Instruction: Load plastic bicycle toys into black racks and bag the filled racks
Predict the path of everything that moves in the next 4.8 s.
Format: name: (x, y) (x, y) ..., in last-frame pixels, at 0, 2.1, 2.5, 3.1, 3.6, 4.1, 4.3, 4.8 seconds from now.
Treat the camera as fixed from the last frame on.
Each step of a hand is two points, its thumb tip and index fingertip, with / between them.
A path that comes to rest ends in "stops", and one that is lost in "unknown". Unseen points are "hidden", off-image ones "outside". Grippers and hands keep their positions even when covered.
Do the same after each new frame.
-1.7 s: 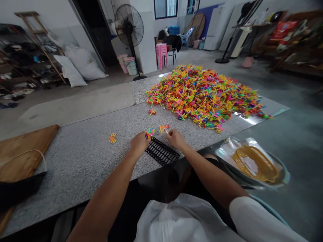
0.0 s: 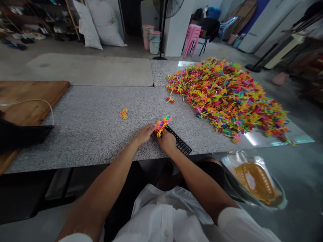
blue and yellow toy bicycle: hidden (190, 127) (194, 125) (190, 123) (170, 123) (171, 123) (169, 124) (167, 121)
magenta and green toy bicycle: hidden (193, 125) (199, 137) stops
right hand: (159, 136)/(162, 133) (190, 131)/(194, 131) (197, 130)/(199, 130) (186, 128)/(184, 129) (168, 128)/(167, 129) (168, 128)/(168, 130) (169, 129)/(168, 130) (189, 133)/(188, 136)

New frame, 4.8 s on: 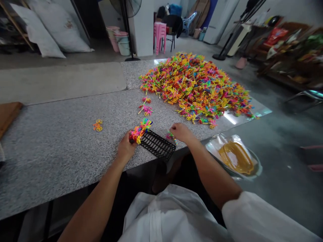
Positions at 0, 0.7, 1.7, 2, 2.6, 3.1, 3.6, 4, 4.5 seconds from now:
magenta and green toy bicycle: (171, 137) (169, 131) (142, 139) (141, 139) (138, 138) hidden hidden hidden hidden
orange and yellow toy bicycle: hidden hidden hidden hidden hidden (179, 108) (173, 119) (163, 130) (156, 123)
right hand: (169, 130)/(169, 134) (160, 133)/(165, 136) (144, 143)/(145, 141) (144, 143)/(144, 141) (177, 116)/(177, 114) (179, 111)/(179, 108) (173, 125)/(173, 124) (171, 129)/(170, 128) (152, 130)/(150, 132)

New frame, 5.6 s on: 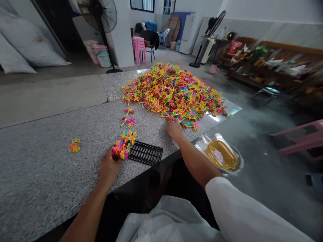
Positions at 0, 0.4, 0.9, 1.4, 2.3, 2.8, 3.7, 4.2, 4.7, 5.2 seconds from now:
pink and yellow toy bicycle: (170, 120) (160, 127) (160, 127) (158, 129) (148, 132) (142, 143) (138, 149) (134, 153) (128, 154) hidden
blue and yellow toy bicycle: hidden (165, 125) hidden hidden hidden (153, 134) (153, 134) (153, 134) (153, 134) (151, 132)
pink and blue toy bicycle: hidden (154, 127) (146, 136) stops
right hand: (171, 125)/(170, 123) (164, 136)/(164, 134) (161, 128)/(166, 130) (158, 130)/(160, 133) (146, 138)/(151, 139) (134, 152)/(140, 150) (135, 155)/(136, 158) (134, 157)/(136, 153) (133, 157)/(134, 156) (159, 133)/(156, 132)

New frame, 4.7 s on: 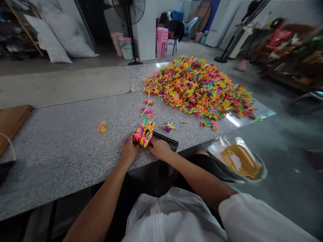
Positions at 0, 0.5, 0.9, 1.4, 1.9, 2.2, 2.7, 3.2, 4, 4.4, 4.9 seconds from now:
blue and yellow toy bicycle: (171, 126) (168, 123) (167, 123) (167, 124) (165, 117) (163, 120) (161, 125) (155, 127) (153, 127) (151, 124) hidden
right hand: (150, 144)/(150, 143) (176, 126)/(172, 125) (169, 119)/(169, 118) (169, 119)/(163, 116) (169, 119)/(167, 118) (162, 126)/(162, 130) (156, 131)/(157, 131) (155, 131)/(155, 131) (155, 132)/(155, 131) (170, 128)/(171, 127) (157, 138)/(157, 140)

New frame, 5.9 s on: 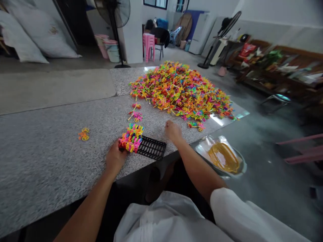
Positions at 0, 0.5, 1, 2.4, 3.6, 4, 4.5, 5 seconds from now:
black plastic rack: (146, 147) (144, 146) (144, 146) (138, 148) (139, 146) stops
pink toy bicycle with stick: (135, 116) (135, 116) (136, 118) (136, 133) (132, 131) hidden hidden hidden
pink and green toy bicycle: (138, 118) (138, 118) hidden (147, 127) stops
orange and red toy bicycle: hidden hidden hidden hidden hidden (152, 121) (150, 121) (141, 142)
left hand: (126, 149)/(123, 141) (126, 149)/(119, 139) (126, 149)/(120, 139) (114, 152)/(116, 150) (116, 150)/(115, 150) (116, 150)/(116, 149) stops
right hand: (167, 128)/(165, 127) (138, 120)/(138, 116) (155, 125)/(156, 124) (136, 137)/(137, 134) unknown

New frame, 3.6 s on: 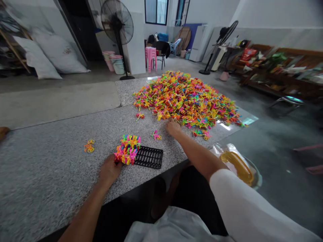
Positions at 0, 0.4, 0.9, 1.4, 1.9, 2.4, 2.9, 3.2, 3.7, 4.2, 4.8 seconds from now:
pink and green toy bicycle: (157, 136) (157, 136) (157, 136) (157, 136) (157, 136) (157, 136) (157, 136) (157, 136) (160, 141) (162, 144) (168, 167)
small white plastic stick: (174, 137) (174, 137) (174, 137) (174, 137) (174, 137) (174, 137) (176, 137) (177, 138) (179, 138) (182, 153) (184, 170)
orange and red toy bicycle: hidden (156, 130) (154, 130) (145, 151) (139, 156) (136, 156) (136, 156) hidden hidden hidden hidden
left hand: (120, 161)/(120, 160) (121, 160)/(120, 159) (121, 161)/(121, 159) (122, 161)/(123, 158) (122, 162)/(123, 159) (121, 161)/(122, 159) (121, 161)/(121, 159) (111, 160)/(112, 153) (153, 145)/(152, 142) (158, 142)/(155, 136) (161, 159)/(158, 160)

